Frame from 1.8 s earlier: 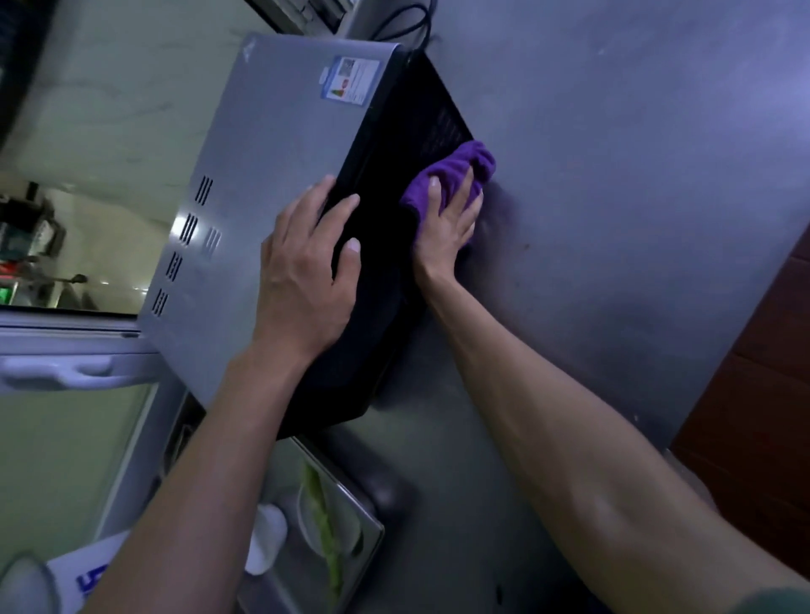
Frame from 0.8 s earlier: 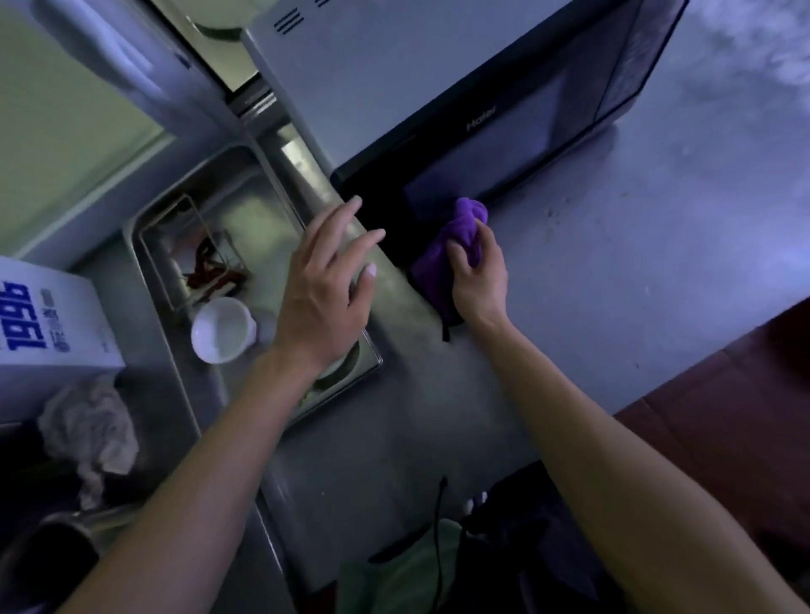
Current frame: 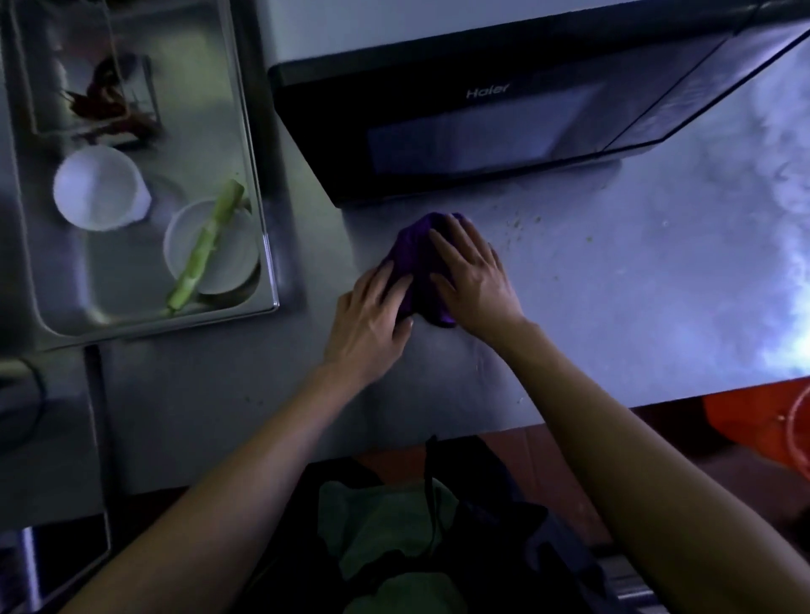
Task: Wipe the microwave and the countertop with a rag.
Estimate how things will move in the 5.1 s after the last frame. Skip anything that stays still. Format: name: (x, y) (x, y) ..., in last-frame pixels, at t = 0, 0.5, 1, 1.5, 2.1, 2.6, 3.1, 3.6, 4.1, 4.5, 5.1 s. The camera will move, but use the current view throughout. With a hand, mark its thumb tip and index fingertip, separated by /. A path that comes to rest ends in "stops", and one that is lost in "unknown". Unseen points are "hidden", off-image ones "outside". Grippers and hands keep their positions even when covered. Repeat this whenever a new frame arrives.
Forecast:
purple rag: (424, 263) (419, 256) (394, 238) (392, 232) (473, 219) (636, 178) (636, 192) (512, 277) (466, 349) (537, 405) (639, 360)
left hand: (407, 322)/(403, 277) (396, 304)/(395, 264) (382, 278)/(377, 234) (385, 272)/(380, 223) (456, 257)/(460, 211) (618, 231)/(619, 185) (612, 228)/(618, 191) (494, 318)/(494, 280) (453, 387)/(455, 351) (527, 450)/(526, 410) (621, 398)/(626, 357)
right hand: (437, 274)/(436, 231) (422, 291)/(424, 239) (405, 265)/(406, 217) (397, 260)/(406, 215) (481, 244)/(485, 202) (641, 209)/(645, 168) (642, 219)/(643, 183) (522, 305)/(520, 265) (482, 377)/(475, 335) (558, 435)/(549, 395) (652, 387)/(651, 348)

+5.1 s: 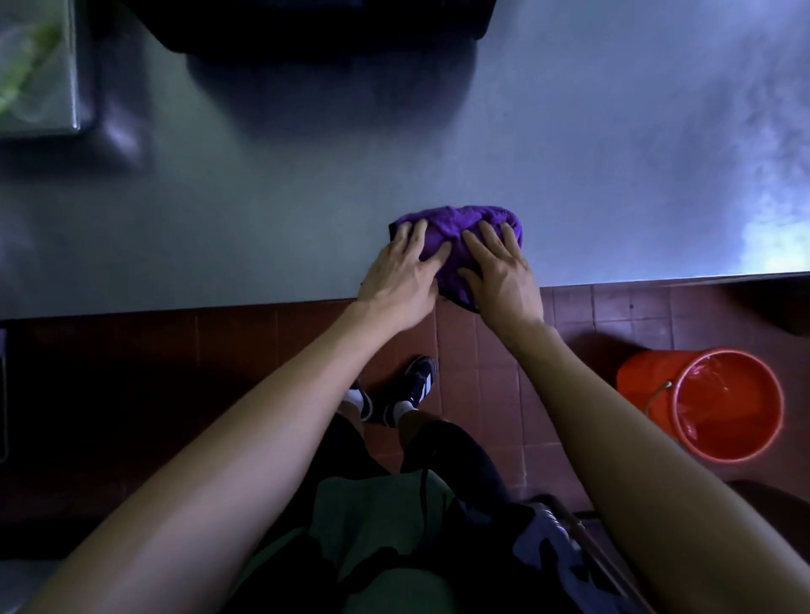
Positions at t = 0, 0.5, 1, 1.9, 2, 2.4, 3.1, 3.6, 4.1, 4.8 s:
purple rag: (456, 243) (444, 126) (311, 31) (198, 214) (228, 248) (354, 318) (739, 431) outside outside outside
left hand: (432, 277)/(445, 239) (425, 174)/(444, 140) (328, 109)/(344, 70) (246, 259)/(229, 205) (269, 282)/(257, 236) (354, 327)/(358, 289) (595, 347)/(633, 307) (728, 296)/(775, 258) outside outside
right hand: (468, 274)/(472, 235) (455, 176)/(465, 138) (357, 101)/(368, 64) (272, 259)/(269, 223) (295, 279)/(293, 250) (390, 328)/(385, 296) (635, 382)/(659, 347) (761, 329)/(795, 295) outside outside

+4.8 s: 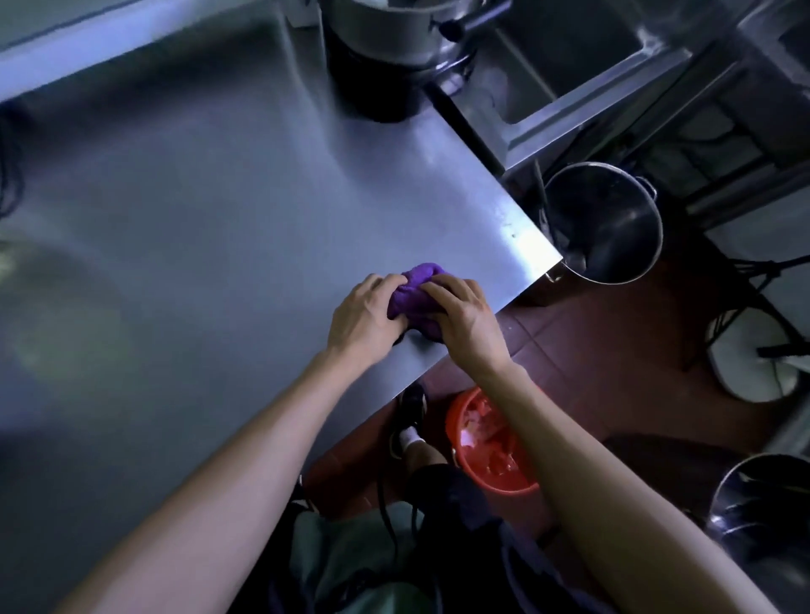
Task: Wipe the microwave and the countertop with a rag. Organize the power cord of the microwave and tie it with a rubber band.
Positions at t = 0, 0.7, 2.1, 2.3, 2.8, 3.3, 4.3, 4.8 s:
purple rag: (418, 296) (483, 252) stops
black microwave power cord: (9, 177) (9, 177) (9, 177) (9, 177) outside outside outside outside
left hand: (405, 316)/(403, 281) (481, 256)/(470, 236) outside outside outside outside outside outside
right hand: (430, 315)/(429, 290) (505, 265)/(496, 237) (45, 297)/(32, 277) (1, 255)/outside outside outside outside (102, 218)/(49, 217)

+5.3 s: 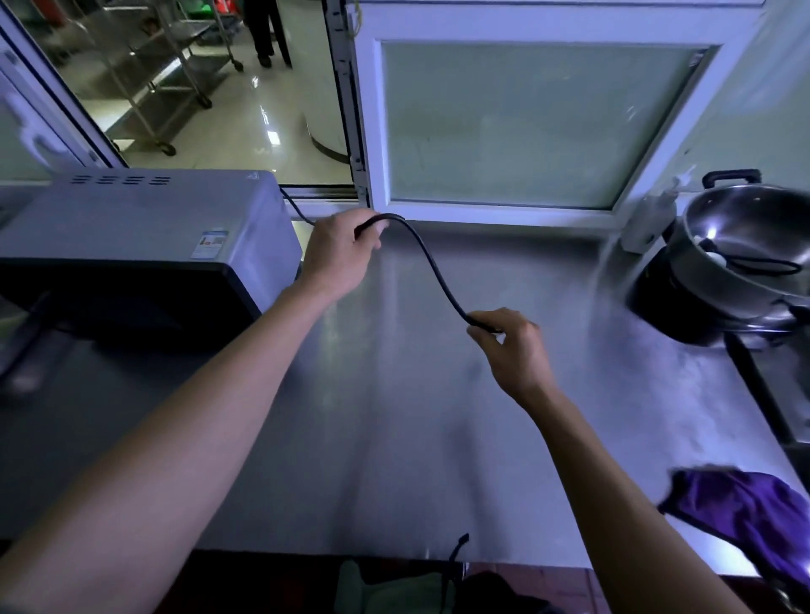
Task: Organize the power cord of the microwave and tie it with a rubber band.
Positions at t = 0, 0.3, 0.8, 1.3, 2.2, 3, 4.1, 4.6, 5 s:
black microwave power cord: (399, 220) (332, 223) (260, 238) (278, 229) (358, 201) (355, 205) (334, 200) (322, 193) (312, 180)
left hand: (379, 223)/(379, 243) (306, 231)/(315, 244) (206, 195)/(225, 217) (247, 184)/(257, 203) (349, 246)/(353, 220) (349, 230)/(351, 244) (321, 222)/(323, 225) (316, 193)/(334, 194) (312, 184)/(325, 188)
right hand: (473, 329)/(466, 319) (396, 325)/(393, 321) (314, 271)/(310, 270) (303, 272)/(311, 240) (354, 199)/(354, 215) (366, 198)/(364, 207) (355, 202)/(358, 208) (340, 169)/(342, 188) (337, 151)/(332, 172)

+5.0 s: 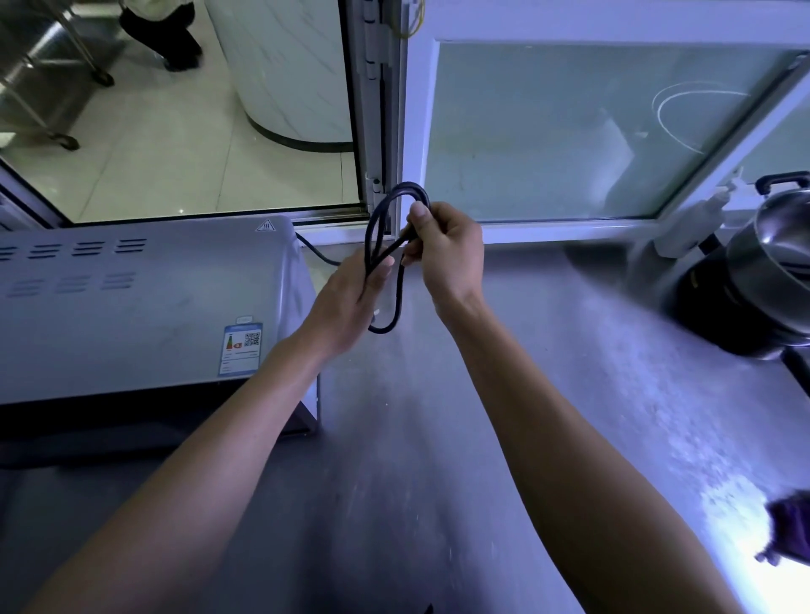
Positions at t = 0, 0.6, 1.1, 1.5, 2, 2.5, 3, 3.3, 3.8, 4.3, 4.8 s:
black microwave power cord: (385, 251) (367, 235) (365, 220) (353, 161) (347, 120) (347, 125) (352, 190) (377, 252) (382, 270) (382, 276) (381, 282)
yellow rubber band: (409, 19) (409, 19) (409, 19) (409, 19) (412, 1) (410, 17) (428, 153) (455, 249) (481, 253) (483, 265) (476, 281)
left hand: (388, 257)/(396, 255) (370, 244)/(385, 266) (371, 227)/(369, 256) (359, 166)/(360, 195) (356, 115)/(356, 147) (355, 119)/(356, 150) (360, 191)/(360, 214) (383, 254)/(376, 278) (388, 271)/(379, 295) (388, 276)/(382, 301) (388, 281)/(375, 310)
right hand: (419, 210)/(411, 237) (396, 195)/(387, 216) (400, 180)/(392, 193) (392, 112)/(390, 121) (419, 0)/(420, 18) outside/(416, 12) (437, 144)/(432, 151) (465, 239)/(461, 246) (486, 258)/(482, 257) (478, 269)/(478, 270) (470, 287)/(476, 288)

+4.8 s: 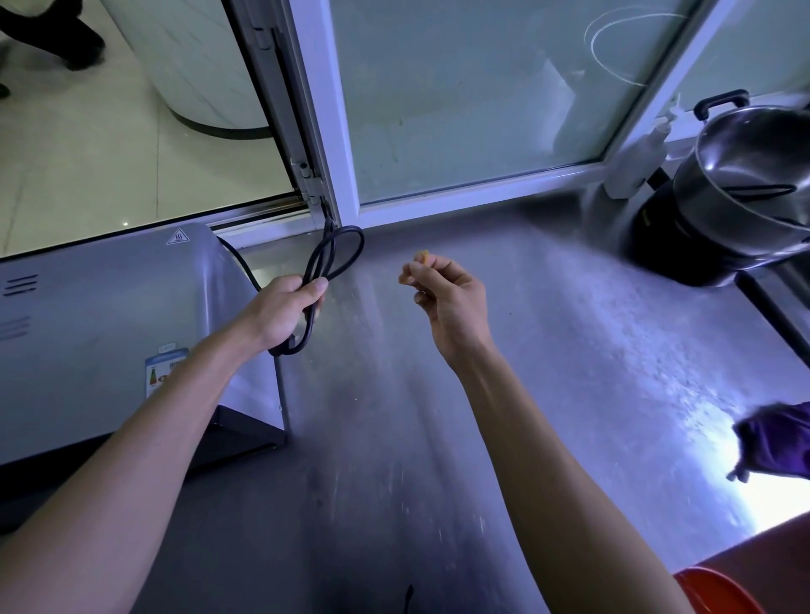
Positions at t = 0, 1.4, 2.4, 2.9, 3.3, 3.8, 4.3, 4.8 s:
yellow rubber band: (416, 262) (424, 262) (394, 268) (351, 249) (320, 233) (332, 230) (341, 229) (340, 246)
left hand: (323, 277)/(316, 310) (323, 289)/(317, 317) (323, 289)/(317, 318) (324, 286)/(314, 316) (319, 291)/(303, 316) (331, 299)/(323, 314) (320, 301)/(318, 306) (324, 296)/(324, 311)
right hand: (409, 269)/(416, 270) (417, 269)/(416, 263) (394, 285)/(395, 252) (341, 277)/(355, 217) (315, 260)/(325, 212) (328, 259)/(333, 207) (334, 256)/(344, 208) (328, 265)/(338, 249)

